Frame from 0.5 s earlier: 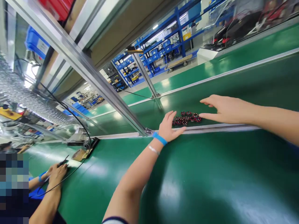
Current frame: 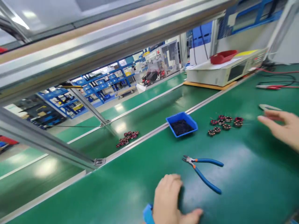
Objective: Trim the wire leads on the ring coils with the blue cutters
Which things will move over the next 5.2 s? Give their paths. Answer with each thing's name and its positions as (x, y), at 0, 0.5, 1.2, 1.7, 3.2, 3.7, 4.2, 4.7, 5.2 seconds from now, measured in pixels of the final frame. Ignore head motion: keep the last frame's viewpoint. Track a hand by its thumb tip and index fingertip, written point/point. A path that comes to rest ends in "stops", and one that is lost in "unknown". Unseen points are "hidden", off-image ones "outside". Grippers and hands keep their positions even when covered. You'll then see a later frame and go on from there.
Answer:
blue-handled cutters: (199, 165) (186, 150) (187, 147) (182, 149) stops
pile of ring coils: (225, 124) (222, 124) (215, 147) stops
left hand: (196, 207)/(183, 185) (190, 169)/(186, 153) (204, 169)/(196, 145) (213, 163)/(205, 144) (187, 196)/(179, 191) (189, 195)/(181, 191) (187, 198)/(180, 192) (188, 200)/(182, 195) (188, 202)/(182, 193)

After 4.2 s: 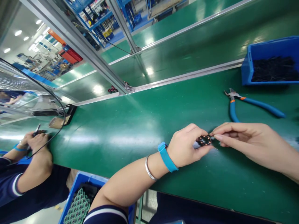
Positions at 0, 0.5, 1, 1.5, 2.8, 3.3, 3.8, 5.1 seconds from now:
copper-wound ring coil: (204, 141) (206, 143) (207, 143) (193, 120) stops
left hand: (212, 147)/(207, 140) (212, 149)/(207, 143) (211, 150)/(208, 142) (234, 148)/(236, 132) (222, 149)/(214, 141) (226, 145)/(217, 138) (226, 145)/(217, 139) (215, 143)/(218, 122)
right hand: (216, 139)/(211, 140) (217, 138)/(213, 143) (215, 141)/(208, 145) (249, 75)/(246, 72) unknown

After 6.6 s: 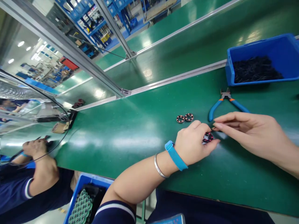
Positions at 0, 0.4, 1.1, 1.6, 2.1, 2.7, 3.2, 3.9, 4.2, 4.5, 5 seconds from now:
red-wound ring coil: (207, 138) (208, 137) (208, 138) (208, 138) (209, 136) (210, 136) (211, 136) (185, 116) stops
copper-wound ring coil: hidden hidden hidden hidden hidden hidden hidden hidden hidden (258, 144) (201, 145)
left hand: (216, 141)/(210, 136) (220, 140)/(210, 137) (221, 140)/(210, 137) (221, 140)/(210, 138) (219, 141)/(211, 132) (217, 142)/(211, 130) (215, 142)/(211, 130) (257, 142)/(255, 128) outside (268, 152)/(259, 138) (209, 151)/(206, 141)
right hand: (214, 128)/(211, 124) (210, 129)/(211, 125) (209, 129)/(212, 127) (209, 130)/(210, 130) (221, 135)/(209, 133) (222, 134)/(216, 136) (219, 133)/(211, 137) (226, 75)/(231, 66) (225, 74)/(230, 65) (231, 66)/(235, 63) (215, 144)/(218, 142)

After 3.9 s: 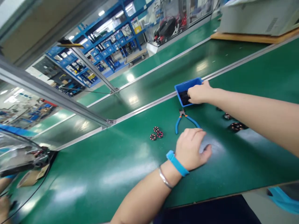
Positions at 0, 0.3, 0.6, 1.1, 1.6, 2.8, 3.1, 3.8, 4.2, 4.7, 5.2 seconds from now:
copper-wound ring coil: hidden hidden (215, 146) (177, 157) stops
left hand: (209, 144)/(206, 134) (241, 135)/(235, 122) (221, 150)/(214, 140) (184, 160)/(180, 152) (185, 159)/(182, 154) (184, 160)/(182, 156) (184, 159)/(181, 156) (188, 160)/(179, 153) (187, 160)/(179, 150) (186, 163)/(179, 147) (184, 163)/(179, 148)
right hand: (183, 98)/(185, 93) (183, 98)/(184, 92) (182, 95)/(184, 92) (178, 152)/(187, 150) (179, 154)/(187, 154) (176, 157)/(184, 157) (179, 154)/(183, 157) (181, 151)/(183, 158) (182, 152)/(176, 155) (182, 151)/(183, 155) (179, 152)/(182, 158)

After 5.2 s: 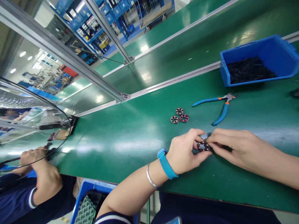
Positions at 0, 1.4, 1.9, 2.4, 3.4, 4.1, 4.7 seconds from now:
pile of ring coils: (295, 94) outside (269, 149) (249, 137) stops
copper-wound ring coil: (203, 146) (178, 125) stops
left hand: (207, 154)/(205, 136) outside (278, 162)/(268, 136) (200, 156)/(204, 132) (201, 153)/(199, 148) (201, 153)/(200, 147) (201, 154)/(202, 145)

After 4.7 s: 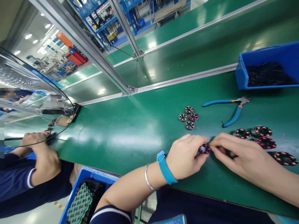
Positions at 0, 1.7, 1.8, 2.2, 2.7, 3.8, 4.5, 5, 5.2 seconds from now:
red-wound ring coil: (204, 149) (187, 126) stops
copper-wound ring coil: (242, 134) (213, 144) (210, 145) (203, 142) (203, 142) (207, 142) (207, 144) (202, 139) (203, 139)
left hand: (207, 154)/(209, 145) (216, 148)/(209, 142) (214, 149)/(207, 143) (210, 148)/(203, 144) (210, 147)/(202, 143) (208, 149)/(203, 139) (203, 150)/(200, 142) (199, 145)/(203, 133) (201, 146)/(204, 134)
right hand: (212, 145)/(211, 152) (231, 140)/(221, 135) (228, 141)/(218, 137) (211, 135)/(207, 136) unknown

